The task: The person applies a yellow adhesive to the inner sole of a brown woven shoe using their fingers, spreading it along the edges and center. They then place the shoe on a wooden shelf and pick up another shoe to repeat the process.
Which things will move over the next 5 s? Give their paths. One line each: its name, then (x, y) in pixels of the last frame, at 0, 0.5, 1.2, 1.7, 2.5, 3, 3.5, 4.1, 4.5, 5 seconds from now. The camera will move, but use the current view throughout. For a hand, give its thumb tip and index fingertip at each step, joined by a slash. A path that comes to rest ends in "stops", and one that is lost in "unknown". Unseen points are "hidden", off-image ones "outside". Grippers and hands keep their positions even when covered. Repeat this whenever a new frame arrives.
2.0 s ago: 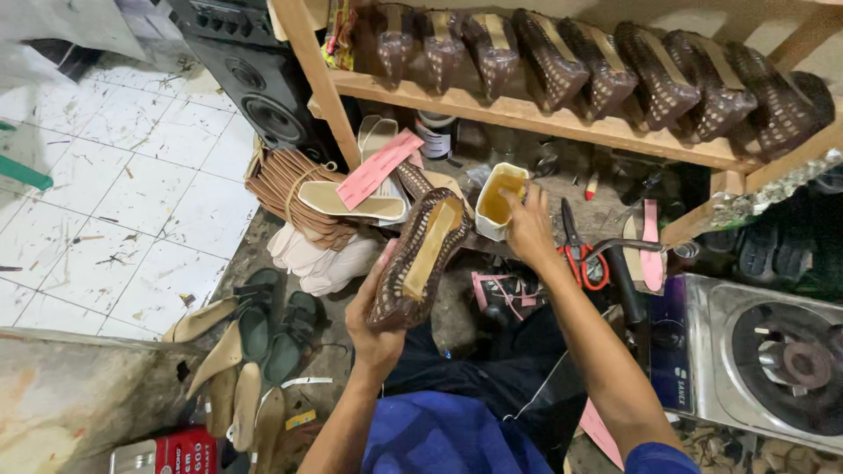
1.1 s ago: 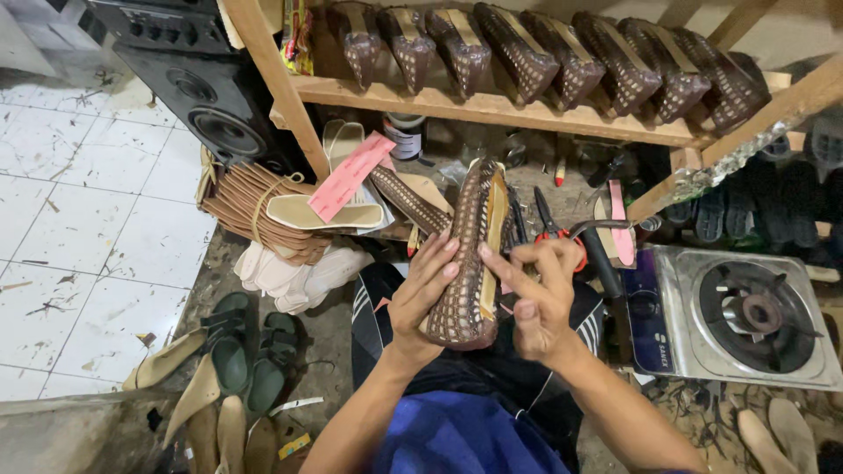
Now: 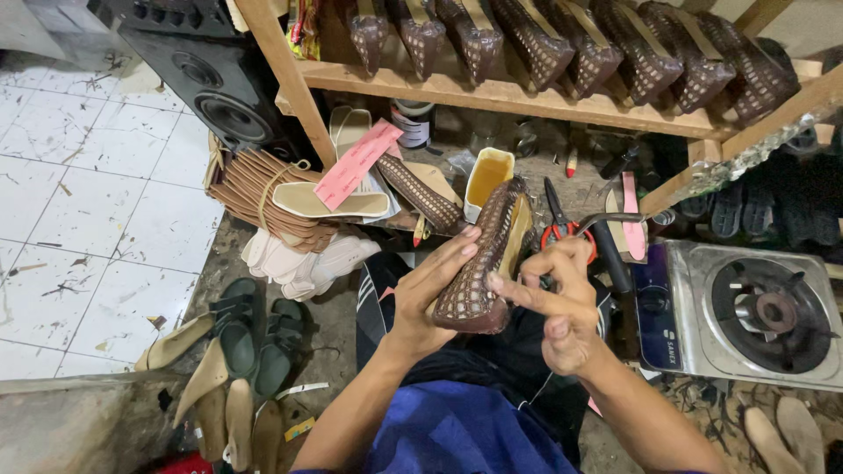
brown woven shoe on a last: (485, 261) (484, 269) (483, 289) (487, 297) (476, 305) (469, 313) (465, 324) (461, 329) stops
left hand: (493, 302)/(474, 246) (491, 305)/(480, 242) (491, 329)/(485, 250) (489, 330)/(484, 265) (448, 258)/(448, 214) (447, 238)/(458, 213) (450, 234)/(474, 223) (450, 234)/(480, 228) (446, 235)/(481, 235) (446, 230)/(482, 237)
right hand: (560, 318)/(497, 276) (559, 315)/(503, 271) (541, 306)/(504, 260) (538, 311)/(502, 265) (499, 274)/(481, 235) (500, 263)/(488, 218) (497, 278)/(484, 232) (501, 288)/(488, 243) (497, 303)/(480, 270) (496, 313)/(476, 284)

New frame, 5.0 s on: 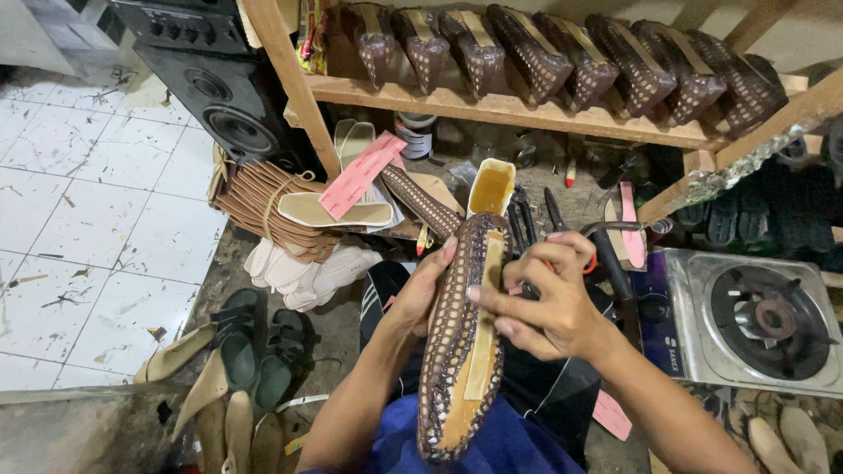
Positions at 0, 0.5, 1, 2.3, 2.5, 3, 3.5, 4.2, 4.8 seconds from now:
brown woven shoe on a last: (462, 336) (461, 324) (422, 304) (449, 284) (455, 291) (459, 262) (515, 274) (371, 234) outside
brown woven shoe on a last: hidden hidden hidden hidden hidden outside outside outside (586, 284)
left hand: (450, 238)/(485, 246) (439, 256)/(468, 255) (399, 270)/(437, 270) (426, 255)/(463, 244) (432, 258)/(464, 232) (421, 244)/(461, 241) (451, 334)/(441, 279) (382, 311)/(346, 280) (520, 80)/(503, 47)
right hand: (502, 318)/(482, 290) (515, 271)/(479, 259) (510, 224)/(486, 202) (497, 246)/(467, 245) (514, 236)/(488, 225) (570, 227)/(566, 182) (536, 195)/(574, 143) outside (609, 321)/(696, 297)

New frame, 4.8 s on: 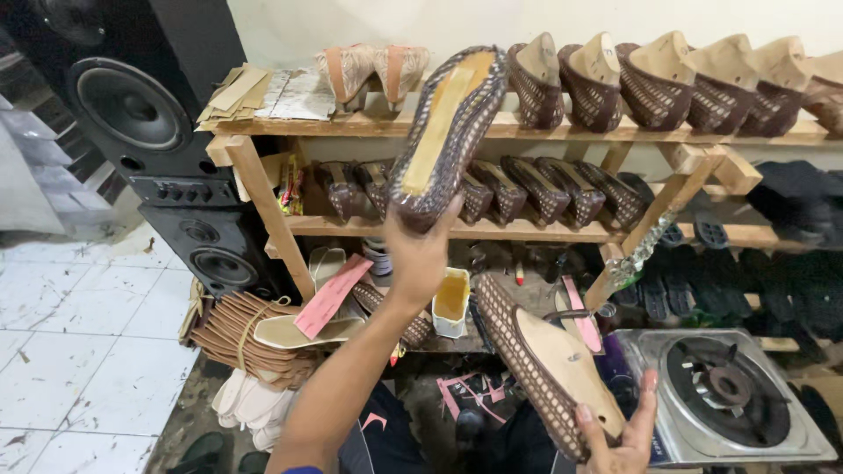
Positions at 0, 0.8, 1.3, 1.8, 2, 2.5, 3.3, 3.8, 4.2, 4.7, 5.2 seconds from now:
brown woven shoe on a last: (445, 136) (463, 67) (461, 74) hidden hidden hidden hidden hidden hidden hidden hidden
brown woven shoe on a last: (547, 369) (559, 391) (565, 404) (463, 395) (407, 377) (364, 465) (394, 374) (443, 327) (448, 329) stops
left hand: (454, 207)/(438, 186) (490, 74)/(440, 63) (526, 231)/(501, 185) (447, 417)/(451, 373) (405, 399)/(396, 367) outside/(331, 450) (397, 410)/(371, 376) (451, 383)/(433, 361) (451, 386)/(437, 366) (452, 387)/(437, 367) (456, 391)/(440, 368)

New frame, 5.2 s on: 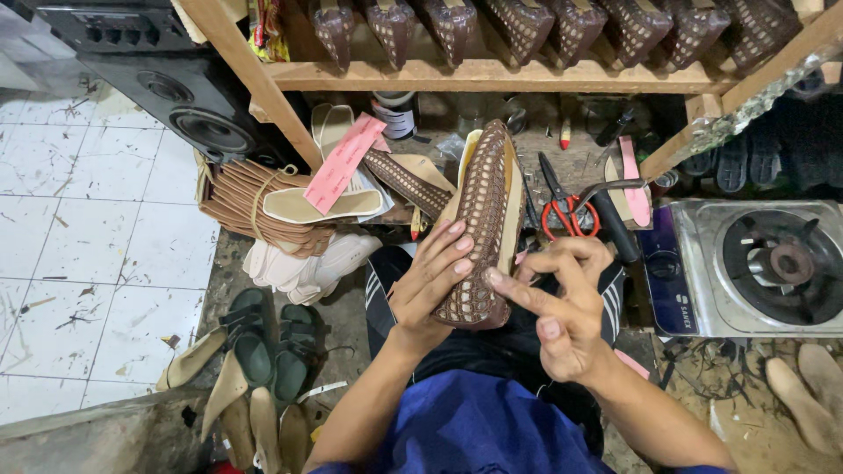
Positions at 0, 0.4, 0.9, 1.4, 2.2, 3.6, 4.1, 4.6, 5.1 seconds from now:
brown woven shoe on a last: (479, 229) (483, 233) (487, 239) (490, 250) (488, 263) (481, 288) (494, 301) (447, 291) (440, 290)
left hand: (482, 280)/(466, 260) (486, 283)/(470, 258) (490, 287)/(474, 255) (493, 293)/(477, 252) (493, 298)/(482, 246) (500, 324)/(490, 246) (489, 325)/(483, 259) (396, 253)/(426, 237) (398, 257)/(426, 223)
right hand: (543, 315)/(497, 270) (551, 314)/(500, 271) (542, 313)/(501, 268) (539, 320)/(501, 270) (533, 321)/(502, 274) (521, 313)/(500, 270) (521, 325)/(497, 276) (511, 189)/(491, 162) (510, 196)/(497, 190)

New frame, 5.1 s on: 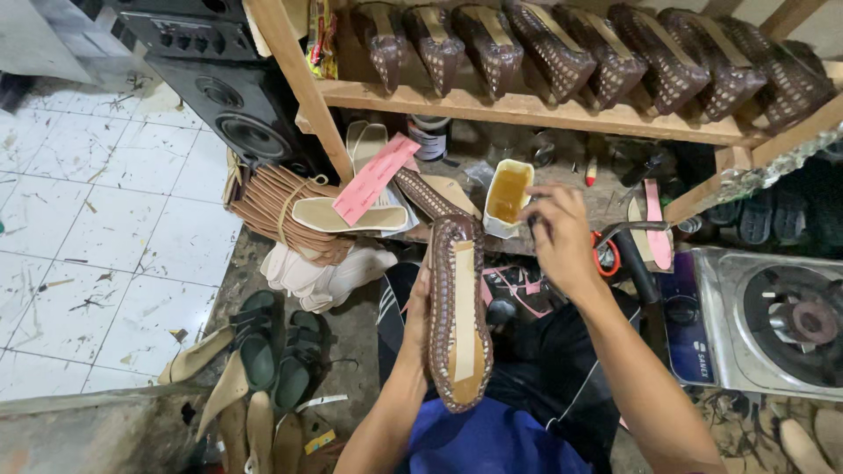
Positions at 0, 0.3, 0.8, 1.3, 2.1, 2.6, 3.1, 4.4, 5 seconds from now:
brown woven shoe on a last: (458, 311) (470, 310) (470, 313) (471, 317) (472, 328) (470, 330) (438, 326) (472, 320) (473, 321)
left hand: (422, 274)/(450, 243) (440, 277)/(456, 232) (444, 282)/(450, 235) (447, 283)/(451, 235) (449, 274)/(468, 238) (440, 270)/(477, 252) (405, 286)/(453, 280) (446, 282)/(458, 244) (449, 278)/(463, 244)
right hand: (534, 225)/(522, 218) (489, 295)/(495, 231) (497, 293)/(498, 240) (502, 289)/(495, 244) (507, 296)/(499, 253) (505, 315)/(491, 271) (521, 224)/(498, 198) (519, 280)/(510, 231) (525, 297)/(505, 245)

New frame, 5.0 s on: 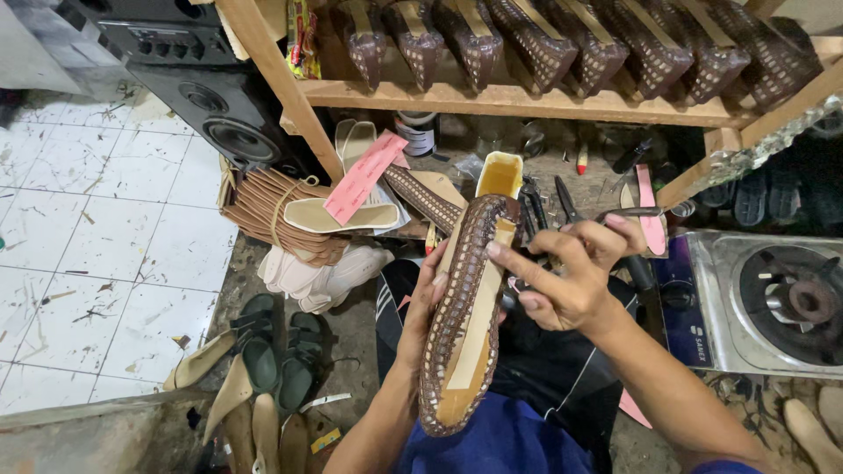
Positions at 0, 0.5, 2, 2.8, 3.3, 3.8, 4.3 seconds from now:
brown woven shoe on a last: (465, 316) (467, 313) (465, 318) (449, 293) (440, 291) (470, 277) (486, 284)
left hand: (439, 274)/(453, 239) (441, 276)/(454, 237) (439, 284)/(454, 241) (409, 278)/(439, 253) (401, 279)/(423, 246) (440, 272)/(450, 226) (454, 271)/(471, 228)
right hand: (514, 290)/(493, 239) (506, 315)/(484, 267) (516, 285)/(495, 252) (524, 201)/(504, 174) (521, 222)/(509, 207) (494, 300)/(477, 235) (526, 283)/(508, 236)

